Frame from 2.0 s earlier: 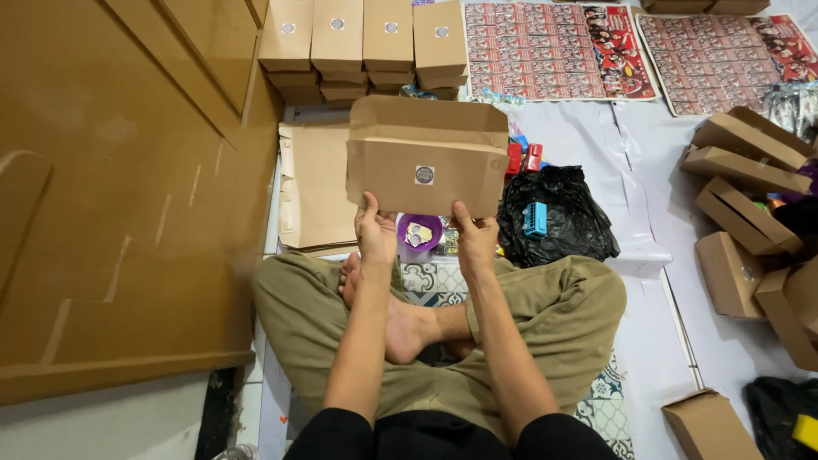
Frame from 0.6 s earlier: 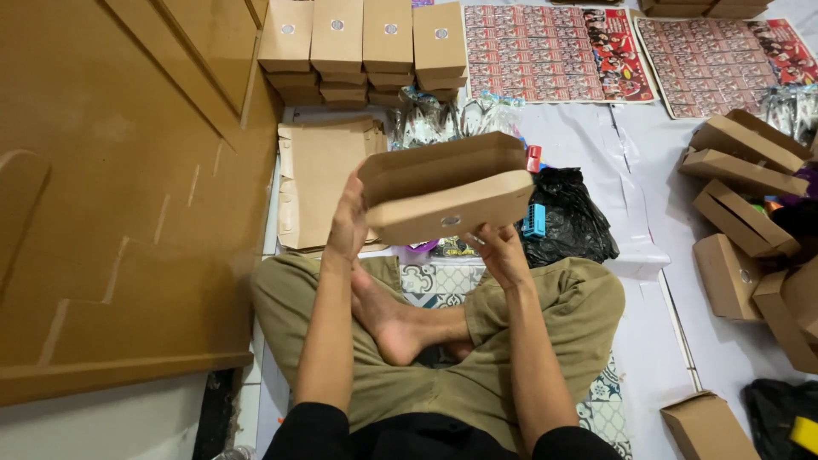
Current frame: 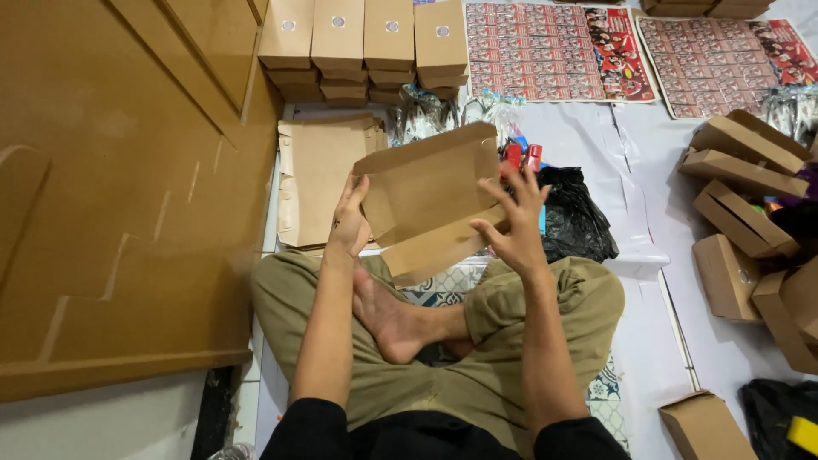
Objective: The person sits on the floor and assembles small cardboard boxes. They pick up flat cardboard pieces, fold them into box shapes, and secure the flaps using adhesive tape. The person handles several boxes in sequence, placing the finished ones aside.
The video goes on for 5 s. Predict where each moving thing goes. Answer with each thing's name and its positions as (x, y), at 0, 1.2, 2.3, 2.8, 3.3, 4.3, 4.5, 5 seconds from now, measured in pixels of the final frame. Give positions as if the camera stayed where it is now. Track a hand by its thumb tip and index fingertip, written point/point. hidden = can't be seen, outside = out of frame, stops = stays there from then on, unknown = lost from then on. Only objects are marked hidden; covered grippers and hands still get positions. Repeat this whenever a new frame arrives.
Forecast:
brown cardboard box blank with round sticker: (429, 204) (441, 245) (440, 257) (438, 258) (439, 253) (438, 267) (439, 270) (429, 272)
left hand: (363, 180)/(363, 162) (393, 185)/(386, 173) (400, 180)/(397, 180) (390, 177)/(392, 183) (384, 180)/(394, 163) (387, 211)/(400, 186) (393, 211)/(391, 202) (387, 190)/(393, 200)
right hand: (467, 221)/(478, 183) (486, 179)/(493, 179) (478, 181)/(479, 187) (476, 182)/(478, 186) (485, 181)/(487, 181) (511, 194)/(493, 184) (501, 217)/(493, 193) (464, 218)/(453, 220)

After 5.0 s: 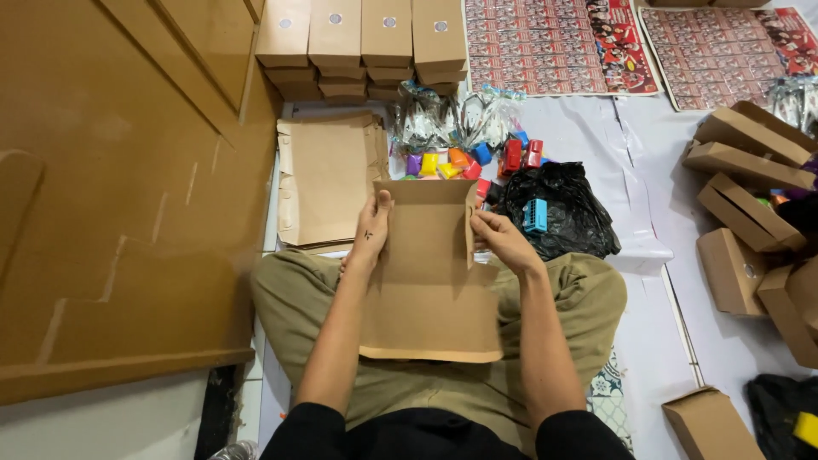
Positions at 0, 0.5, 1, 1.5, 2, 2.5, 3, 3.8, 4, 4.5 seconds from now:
brown cardboard box blank with round sticker: (428, 271) (439, 272) (431, 266) (428, 264) (423, 237) (433, 215) (432, 205) (449, 196) (446, 197) (448, 184)
left hand: (385, 189)/(392, 198) (396, 221)/(400, 215) (393, 213)/(397, 216) (396, 214)/(393, 199) (372, 195)/(369, 199) (376, 217)/(372, 194) (388, 209)/(392, 200) (371, 218)/(385, 194) (409, 217)/(390, 202) (383, 219)/(380, 200)
right hand: (463, 217)/(451, 219) (478, 216)/(479, 226) (464, 219)/(462, 225) (460, 223)/(452, 213) (469, 220)/(466, 220) (482, 209)/(480, 199) (499, 191)/(476, 191) (490, 206)/(491, 202) (487, 203)/(487, 200) (504, 217)/(487, 189)

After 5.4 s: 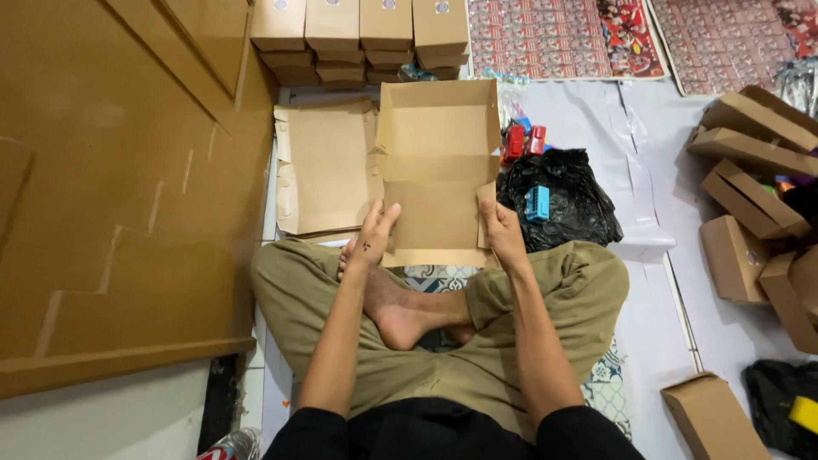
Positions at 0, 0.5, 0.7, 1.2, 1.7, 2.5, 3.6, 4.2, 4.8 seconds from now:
brown cardboard box blank with round sticker: (437, 175) (435, 184) (428, 207) (441, 232) (450, 247) (450, 245) (456, 247) stops
left hand: (408, 200)/(393, 188) (358, 180)/(376, 176) (355, 161)/(348, 147) (388, 182)/(372, 160) (405, 196)/(399, 168) (402, 184)/(402, 182) (423, 190)/(423, 190) stops
right hand: (485, 199)/(479, 224) (492, 204)/(491, 230) (483, 212)/(488, 238) (505, 160)/(511, 138) (432, 161)/(419, 159) (421, 179)/(451, 163) (437, 189)/(437, 189) stops

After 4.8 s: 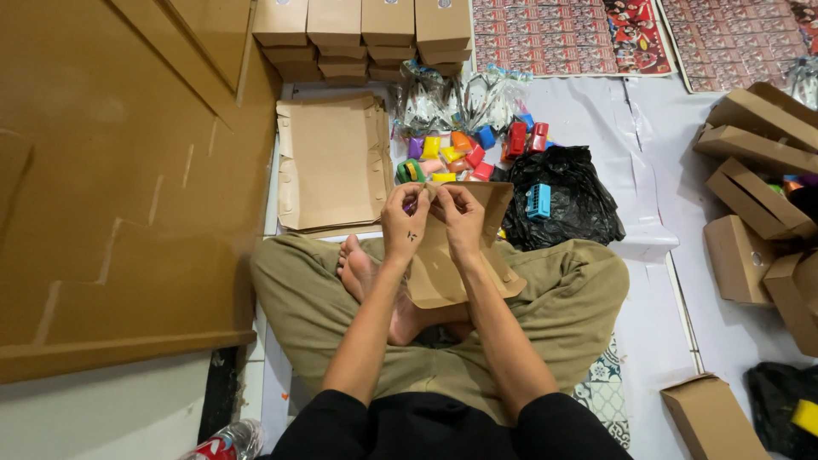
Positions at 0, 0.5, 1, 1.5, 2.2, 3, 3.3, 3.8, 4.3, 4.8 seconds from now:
brown cardboard box blank with round sticker: (460, 247) (461, 248) (460, 248) (460, 250) (461, 251) (461, 252) (462, 250) (468, 251) (465, 259) (447, 269)
left hand: (425, 190)/(423, 191) (420, 188)/(419, 193) (423, 194)/(420, 196) (423, 195)/(423, 196) (408, 192)/(418, 176) (405, 199)/(415, 184) (406, 200)/(414, 187) (404, 200)/(411, 184) (399, 203)/(408, 197) (418, 209)/(414, 193)
right hand: (438, 186)/(436, 185) (437, 187)/(436, 186) (433, 190)/(432, 189) (434, 191)/(431, 189) (426, 198)/(426, 190) (418, 206)/(419, 196) (416, 208)/(415, 198) (411, 205)/(414, 195) (408, 211)/(409, 205) (419, 205)/(424, 201)

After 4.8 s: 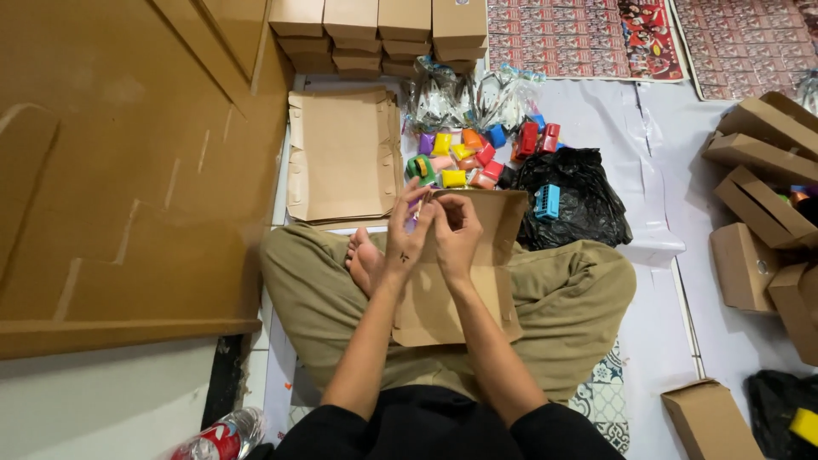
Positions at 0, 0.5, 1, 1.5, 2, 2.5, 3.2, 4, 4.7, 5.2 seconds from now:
brown cardboard box blank with round sticker: (459, 266) (444, 253) (429, 256) (422, 257) (426, 258) (425, 248) (442, 246) (412, 244) (412, 244) (400, 246)
left hand: (432, 205)/(429, 189) (398, 183)/(394, 175) (375, 183)/(372, 179) (367, 175)/(370, 169) (387, 170)/(390, 167) (370, 167)/(367, 152) (404, 183)/(378, 160) (482, 171)/(474, 146) (464, 154)/(472, 146) (451, 177)/(441, 178)
right hand: (433, 201)/(439, 198) (476, 202)/(470, 193) (477, 206)/(490, 171) (467, 206)/(472, 179) (480, 200)/(476, 194) (483, 196)/(493, 162) (485, 200)/(494, 175) (481, 201)/(481, 178) (464, 191)/(465, 171) (468, 180)/(468, 176)

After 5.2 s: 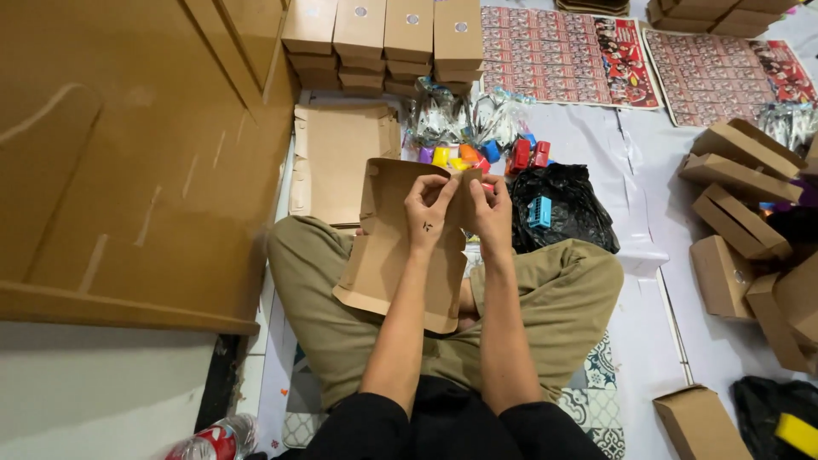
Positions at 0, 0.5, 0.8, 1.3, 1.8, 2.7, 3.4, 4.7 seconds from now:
brown cardboard box blank with round sticker: (405, 244) (406, 234) (406, 231) (410, 229) (414, 228) (412, 227) (412, 231) (412, 224)
left hand: (456, 179)/(445, 180) (460, 183)/(457, 180) (463, 182)/(462, 181) (463, 183)/(463, 181) (462, 185)/(462, 181) (460, 182)/(457, 175) (465, 179)/(466, 172) (481, 185)/(473, 179)

